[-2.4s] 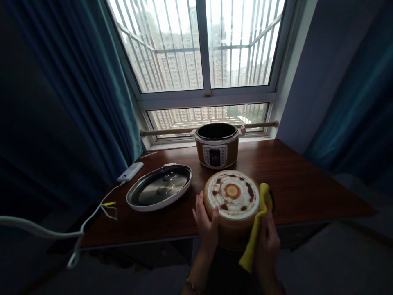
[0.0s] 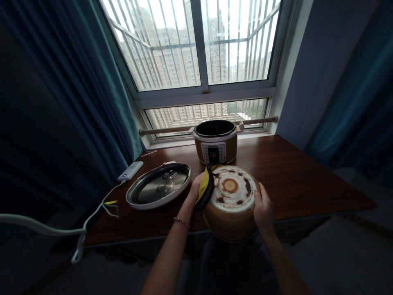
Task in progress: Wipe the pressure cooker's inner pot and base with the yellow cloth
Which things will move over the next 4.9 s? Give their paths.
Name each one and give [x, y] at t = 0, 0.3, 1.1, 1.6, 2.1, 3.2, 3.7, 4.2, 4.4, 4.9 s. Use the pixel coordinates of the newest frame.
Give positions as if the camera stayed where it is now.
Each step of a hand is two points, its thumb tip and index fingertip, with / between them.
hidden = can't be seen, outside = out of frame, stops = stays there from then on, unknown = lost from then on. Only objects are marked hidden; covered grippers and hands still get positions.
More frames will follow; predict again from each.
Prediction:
yellow cloth with dark edging: [206, 205] [203, 206] [234, 240] [246, 234] [266, 198] hidden [260, 187] [286, 228] [272, 222] [273, 223]
right hand: [257, 190]/[258, 183] [257, 190]/[258, 183] [265, 256]/[253, 242] [249, 242]/[256, 229] [260, 212]/[261, 204] unknown

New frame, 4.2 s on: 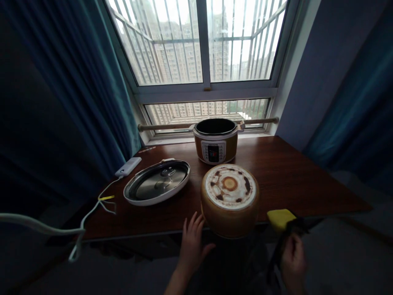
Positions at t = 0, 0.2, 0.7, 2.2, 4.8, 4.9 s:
yellow cloth with dark edging: [284, 228] [269, 222] [271, 223] [274, 153] hidden [238, 124]
brown inner pot with black interior: [230, 200] [230, 200] [229, 203] [289, 175] [280, 179] [280, 179]
left hand: [208, 237]/[206, 219] [207, 232]/[209, 219] [201, 227]/[203, 217] [277, 185]/[280, 192] [192, 124]/[192, 128] [193, 125]/[193, 129]
right hand: [286, 240]/[285, 233] [256, 239]/[254, 236] [260, 238]/[253, 236] [268, 148]/[266, 147] unknown

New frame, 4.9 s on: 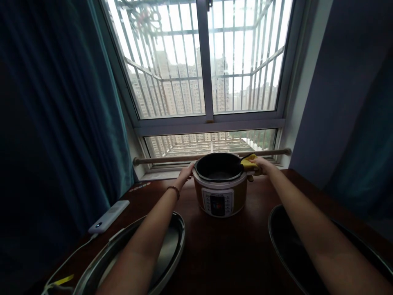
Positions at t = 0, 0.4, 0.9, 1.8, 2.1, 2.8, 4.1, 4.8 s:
yellow cloth with dark edging: [249, 163] [246, 161] [252, 170] [272, 197] [275, 191] outside [228, 276] [257, 196]
brown and white pressure cooker base: [220, 184] [219, 189] [222, 204] [228, 232] stops
left hand: [195, 165]/[195, 169] [188, 174]/[190, 181] [184, 189]/[183, 199] [181, 207]/[179, 220] [179, 205]/[176, 228] [210, 282]/[210, 252] [206, 282]/[210, 254] [206, 275]/[210, 253]

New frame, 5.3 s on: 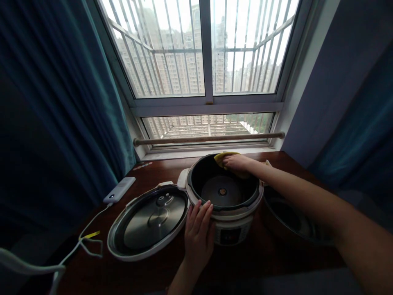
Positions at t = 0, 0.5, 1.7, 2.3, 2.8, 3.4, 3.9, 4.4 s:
yellow cloth with dark edging: [228, 161] [248, 191] [218, 214] [191, 187] [194, 181] [217, 162] [200, 171] [197, 187]
left hand: [209, 223]/[213, 208] [210, 223]/[213, 208] [239, 214]/[233, 205] [203, 176]/[199, 185] [198, 162]/[198, 162] [221, 157]/[219, 154] [203, 172]/[210, 172] [200, 194]/[197, 197]
right hand: [226, 168]/[225, 169] [242, 190]/[242, 189] [245, 198]/[244, 207] stops

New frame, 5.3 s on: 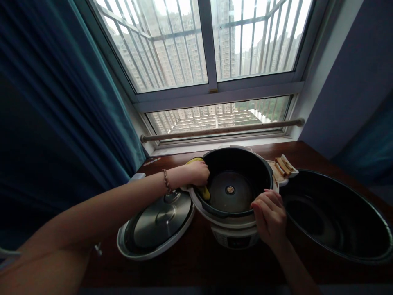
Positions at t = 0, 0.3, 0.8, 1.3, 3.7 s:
yellow cloth with dark edging: [200, 179] [219, 161] [221, 159] [215, 159] [237, 157]
left hand: [205, 182]/[204, 184] [220, 163]/[222, 169] [213, 163]/[218, 142] [216, 204]/[222, 205] [230, 221]/[226, 203]
right hand: [255, 205]/[253, 212] [256, 205]/[252, 212] [240, 170]/[235, 169] [224, 165]/[222, 170] [234, 164]/[232, 165]

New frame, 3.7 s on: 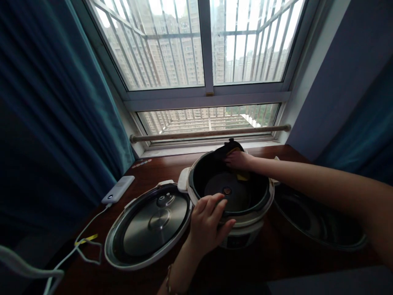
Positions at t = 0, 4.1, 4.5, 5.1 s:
yellow cloth with dark edging: [233, 158] [228, 204] [233, 208] [240, 198]
left hand: [233, 220]/[228, 202] [228, 214]/[235, 217] [243, 199]/[233, 205] [235, 233]/[224, 205]
right hand: [231, 165]/[229, 166] [269, 196]/[261, 198] [266, 188]/[261, 197] unknown

